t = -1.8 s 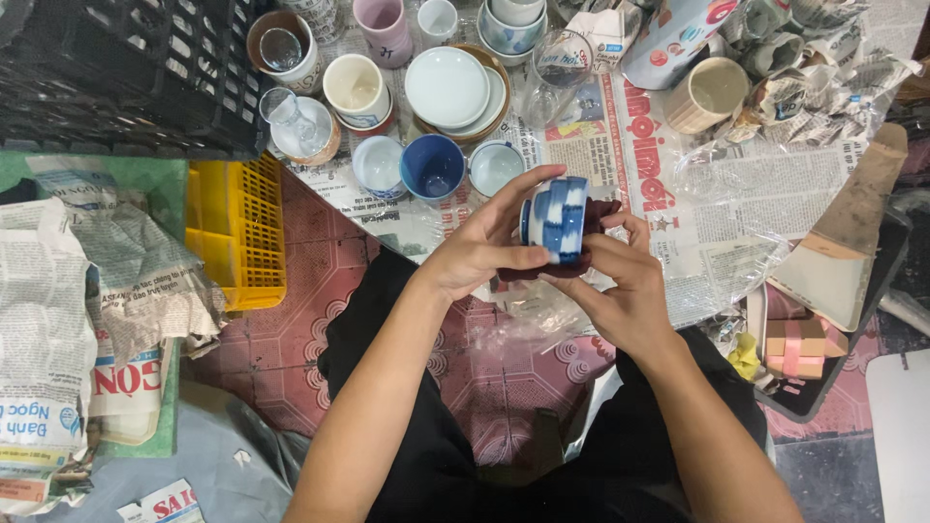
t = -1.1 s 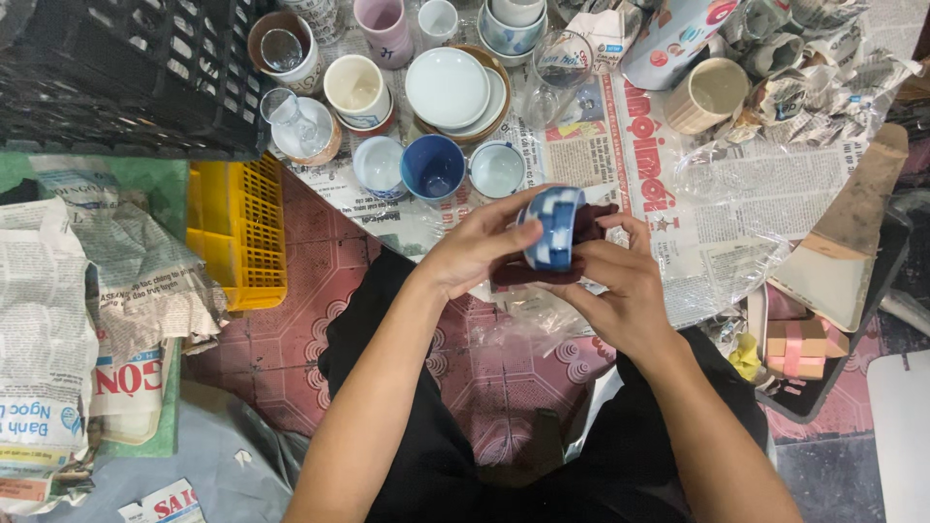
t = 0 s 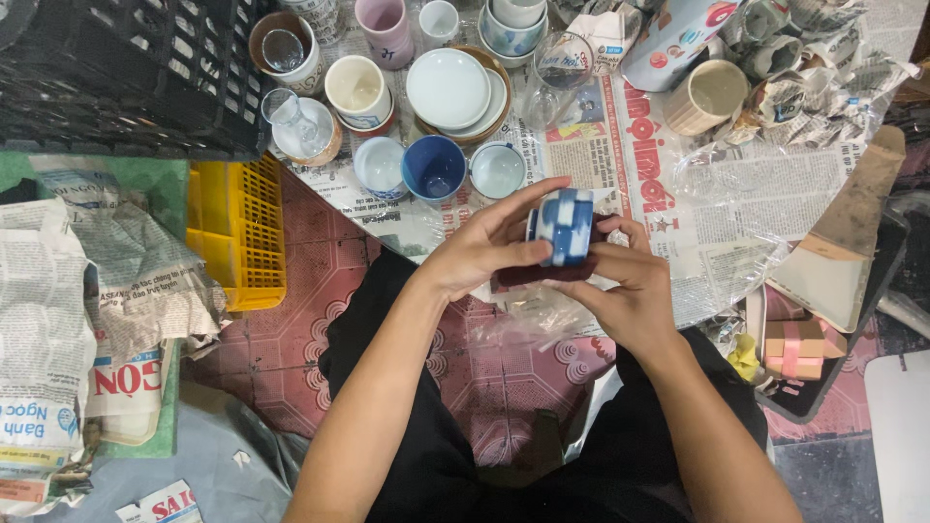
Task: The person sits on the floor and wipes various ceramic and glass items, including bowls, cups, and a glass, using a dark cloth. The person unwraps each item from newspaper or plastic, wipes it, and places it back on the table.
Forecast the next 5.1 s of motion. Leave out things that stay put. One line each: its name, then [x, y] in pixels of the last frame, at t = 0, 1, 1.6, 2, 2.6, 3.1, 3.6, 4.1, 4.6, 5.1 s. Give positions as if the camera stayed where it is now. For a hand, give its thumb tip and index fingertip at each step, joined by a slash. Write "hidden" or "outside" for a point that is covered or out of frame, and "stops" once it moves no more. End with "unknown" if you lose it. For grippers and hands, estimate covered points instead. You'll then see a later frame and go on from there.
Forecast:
blue and white checkered bowl: [561, 227] [558, 219] [541, 209] [562, 235] [582, 245] [594, 251] [592, 264] [600, 247] [598, 230] [574, 257]
dark maroon cloth: [567, 267] [568, 234] [576, 225] [599, 185] [607, 187] [608, 209] [565, 238] [561, 226] [548, 220] [550, 244]
left hand: [546, 255]/[565, 184] [540, 210]/[556, 191] [516, 204]/[529, 175] [513, 216]/[557, 191] [548, 254]/[556, 167] [564, 259]/[570, 200] [564, 219]/[565, 233] [540, 215]/[540, 223] [538, 228]/[540, 187] [543, 220]/[569, 214]
right hand: [551, 285]/[556, 268] [530, 268]/[554, 239] [554, 266]/[570, 256] [621, 228]/[596, 194] [615, 230]/[602, 190] [605, 232]/[613, 212] [604, 237]/[614, 216] [620, 219]/[641, 217] [614, 221]/[632, 229] [588, 230]/[611, 233]

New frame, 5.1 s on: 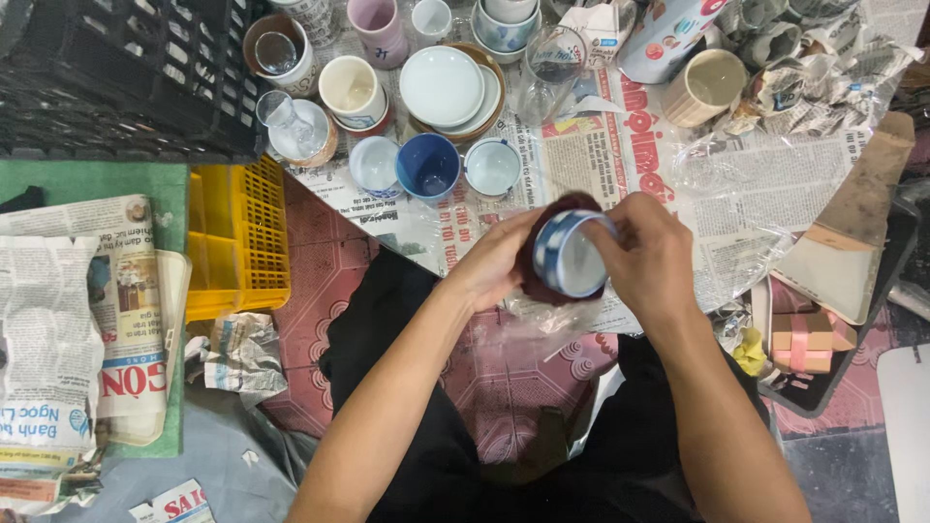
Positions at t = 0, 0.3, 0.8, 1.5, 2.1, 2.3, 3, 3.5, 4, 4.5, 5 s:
blue and white checkered bowl: [573, 253] [574, 248] [604, 212] [588, 242] [573, 237] [592, 225] [571, 202] [567, 142] [552, 139] stops
dark maroon cloth: [549, 241] [546, 270] [563, 227] [554, 235] [549, 265] [549, 262] [539, 252] [548, 247] [548, 245] [540, 244] [539, 244]
left hand: [542, 217]/[568, 211] [536, 209]/[562, 213] [563, 249]/[559, 199] [548, 232]/[561, 206] [519, 205]/[546, 211] [531, 217]/[544, 204] [531, 215]/[529, 195] [546, 229]/[549, 217] [551, 222]/[552, 216] [544, 227]/[538, 214] [545, 233]/[537, 213]
right hand: [585, 225]/[608, 228] [581, 223]/[608, 228] [588, 212]/[602, 219] [592, 217]/[613, 218] [578, 209]/[601, 220] [594, 197]/[618, 210] [599, 211]/[596, 200] [603, 161]/[604, 160] [589, 151]/[589, 154] [648, 136]/[659, 129] [748, 116]/[798, 69]

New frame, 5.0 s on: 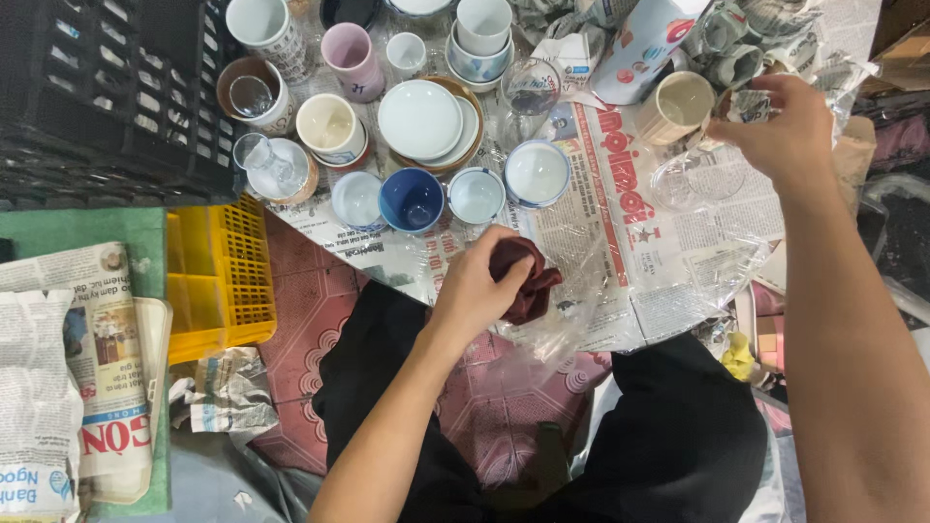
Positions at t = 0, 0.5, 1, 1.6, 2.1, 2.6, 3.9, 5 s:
dark maroon cloth: [523, 279] [510, 277] [529, 326] stops
small clear footed glass: hidden [767, 95] [612, 192] [544, 186] [558, 215] [538, 216] [522, 232] [532, 234]
newspaper wrapping piece: [747, 108] [767, 92] [615, 189] [543, 182] [561, 211] [542, 212] [568, 222] [554, 203]
left hand: [529, 262]/[519, 242] [544, 293]/[547, 268] [554, 256]/[537, 178] [557, 224]/[540, 166] [556, 249]/[544, 194] [528, 212]/[523, 171] [538, 214]/[548, 203] [518, 206]/[538, 204]
right hand: [716, 131]/[759, 84] [792, 97]/[829, 61] [593, 209]/[634, 141] [565, 222]/[597, 156] [570, 245]/[599, 180] [582, 237]/[594, 185] [625, 216]/[618, 212] [533, 254]/[551, 220]

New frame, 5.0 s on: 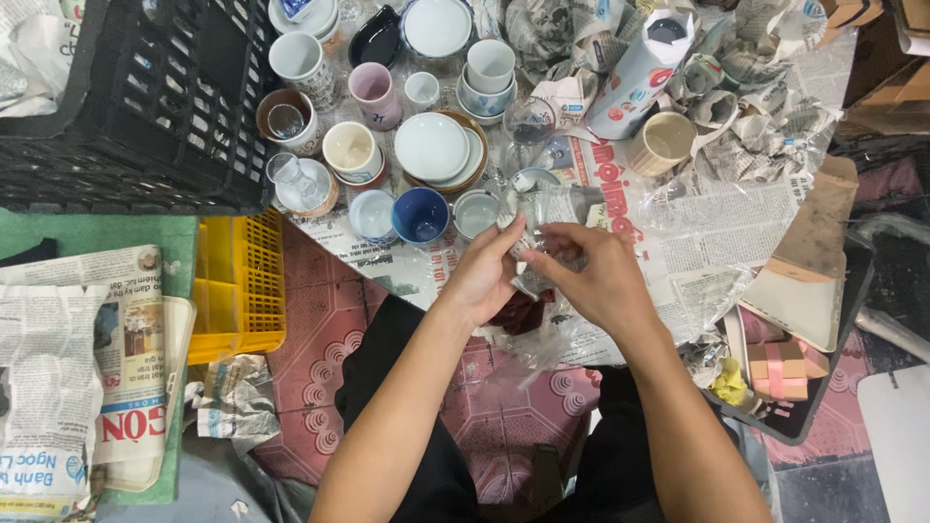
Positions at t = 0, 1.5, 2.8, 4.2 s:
dark maroon cloth: [520, 311] [520, 311] [511, 309] [533, 278]
small clear footed glass: [529, 241] [558, 222] [498, 257] [528, 270]
newspaper wrapping piece: [549, 215] outside [19, 85] [19, 85]
left hand: [516, 216]/[535, 216] [25, 11]/outside [522, 266]/[513, 247] [518, 266]/[527, 266]
right hand: [529, 258]/[546, 229] [539, 242]/[549, 216] [527, 303]/[536, 281] [539, 304]/[526, 288]

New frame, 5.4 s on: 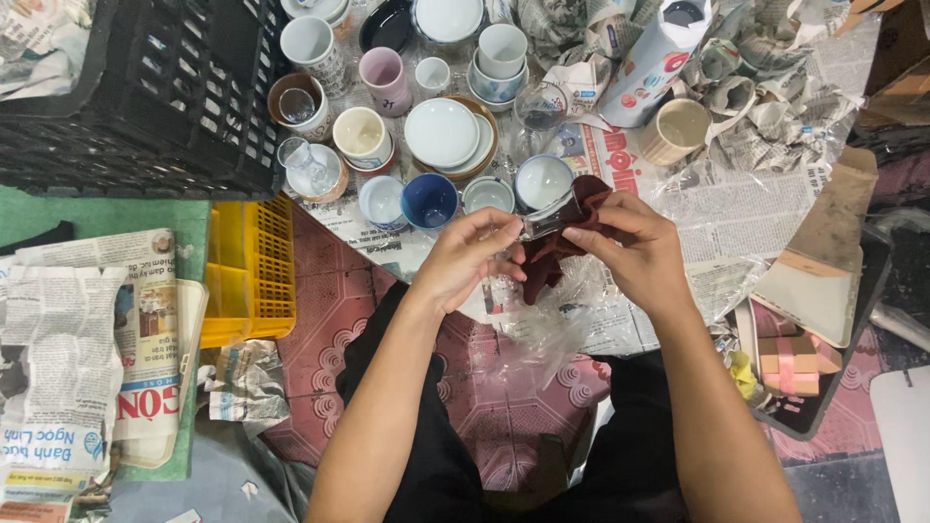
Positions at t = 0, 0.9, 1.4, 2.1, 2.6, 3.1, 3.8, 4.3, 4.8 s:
dark maroon cloth: [561, 240] [559, 236] [557, 234] [561, 230] [563, 230] [568, 222] [571, 223] [578, 215] [588, 194]
small clear footed glass: [546, 219] [543, 217] [545, 210] [548, 208] [559, 204] [557, 202] [560, 203] [557, 209] [549, 219]
left hand: [513, 227]/[522, 230] [504, 214]/[516, 223] [524, 233]/[517, 211] [490, 199]/[523, 204] [519, 239]/[526, 209] [484, 193]/[521, 211] [520, 238]/[530, 195] [538, 247]/[542, 202] [560, 250]/[552, 213]
right hand: [571, 235]/[577, 223] [570, 234]/[580, 227] [571, 231]/[574, 219] [578, 228]/[581, 213] [586, 222]/[585, 208] [589, 217]/[588, 202] [592, 218]/[594, 204] [592, 208]/[596, 201] [585, 209]/[599, 189]

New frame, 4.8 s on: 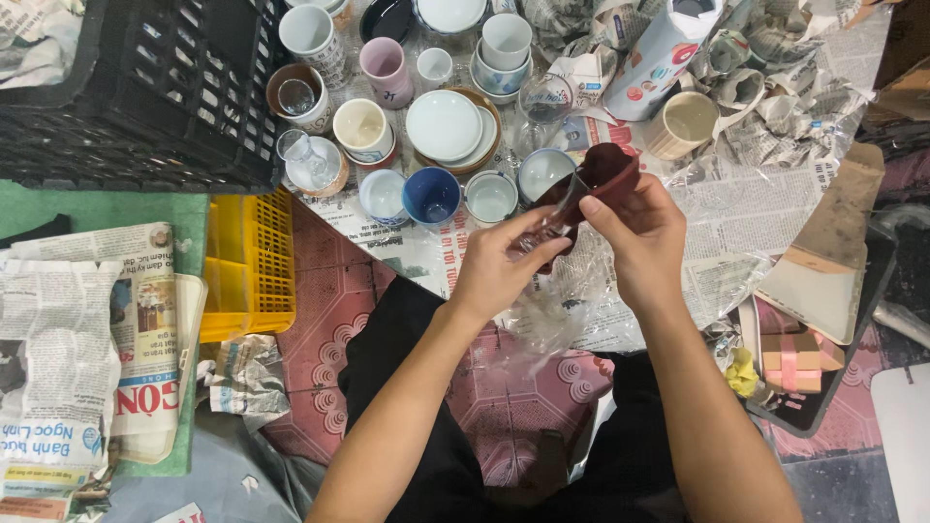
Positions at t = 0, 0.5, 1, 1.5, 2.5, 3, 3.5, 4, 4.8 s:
dark maroon cloth: [593, 189] [573, 204] [564, 204] [559, 214] [579, 199] [556, 222] [546, 250] [555, 255] [564, 235]
small clear footed glass: [552, 215] [575, 219] [578, 213] [572, 207] [614, 200] [588, 213] [550, 214] [534, 220] [532, 216]
left hand: [563, 246]/[556, 208] [556, 250]/[580, 251] [563, 249]/[577, 242] [574, 246]/[555, 219] [574, 264]/[568, 243] [576, 272]/[526, 165] [567, 264]/[528, 174] [535, 233]/[535, 191] [516, 215]/[517, 189]
right hand: [590, 204]/[604, 184] [601, 220]/[581, 195] [599, 208]/[581, 204] [557, 213]/[565, 191] [630, 189]/[604, 176] [590, 211]/[570, 197] [562, 255]/[549, 240] [572, 252]/[564, 220] [586, 245]/[581, 211]

